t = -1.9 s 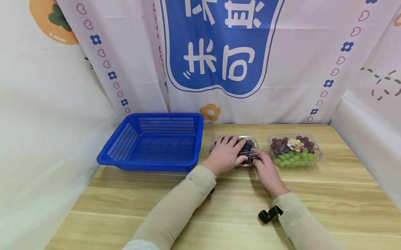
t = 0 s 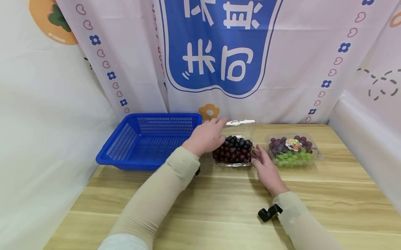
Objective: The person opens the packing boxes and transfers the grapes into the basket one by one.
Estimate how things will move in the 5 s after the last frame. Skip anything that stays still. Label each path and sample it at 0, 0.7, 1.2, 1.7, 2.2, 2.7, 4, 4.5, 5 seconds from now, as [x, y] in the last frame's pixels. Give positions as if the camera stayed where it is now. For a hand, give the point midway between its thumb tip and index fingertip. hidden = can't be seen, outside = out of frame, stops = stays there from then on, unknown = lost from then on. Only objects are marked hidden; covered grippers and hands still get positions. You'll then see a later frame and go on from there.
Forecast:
bunch of black grapes: [235, 142] [235, 142] [235, 142] [235, 142] [241, 143] [241, 143] [247, 139] [250, 137] [249, 131]
left hand: [221, 127] [220, 116] [227, 122] [238, 135] [238, 138] [236, 140] [240, 140] [240, 135] [238, 128]

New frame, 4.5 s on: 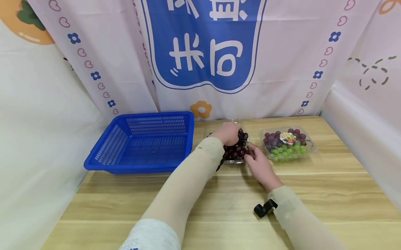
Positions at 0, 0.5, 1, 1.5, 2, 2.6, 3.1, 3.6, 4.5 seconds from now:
bunch of black grapes: [237, 139] [234, 132] [228, 120] [219, 109] [194, 100] [170, 112] [173, 132] [177, 143] [178, 143]
left hand: [233, 132] [231, 125] [225, 111] [212, 96] [182, 81] [162, 94] [169, 116] [173, 126] [172, 126]

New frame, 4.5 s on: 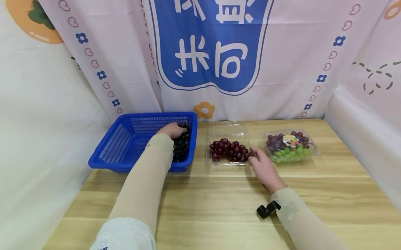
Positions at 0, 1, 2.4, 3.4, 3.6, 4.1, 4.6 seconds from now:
bunch of dark red grapes: [229, 151] [229, 151] [238, 154] [239, 154] [239, 154] [239, 152] [241, 140]
left hand: [176, 126] [201, 112] [236, 149] [234, 153] [233, 155] [236, 152] [241, 132]

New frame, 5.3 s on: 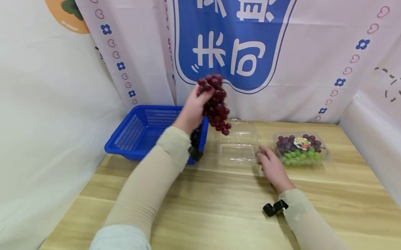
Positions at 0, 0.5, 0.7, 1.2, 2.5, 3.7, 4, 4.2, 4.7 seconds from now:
bunch of dark red grapes: [215, 103] [170, 99] [166, 109] [169, 124] [175, 138] stops
left hand: [209, 83] [169, 80] [165, 92] [168, 111] [171, 120] [222, 106] [244, 112] [270, 123] [307, 142]
right hand: [253, 148] [254, 149] [253, 149] [253, 149] [253, 150] [270, 136] [305, 132] [333, 138] unknown

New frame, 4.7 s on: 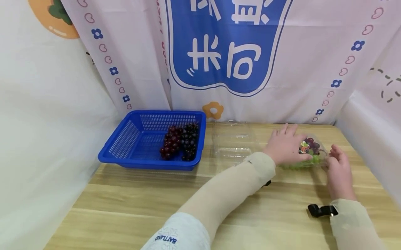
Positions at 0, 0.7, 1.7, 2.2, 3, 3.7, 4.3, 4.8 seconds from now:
left hand: [305, 145] [302, 153] [301, 150] [300, 151] [300, 151] [293, 153] [293, 150] [290, 151]

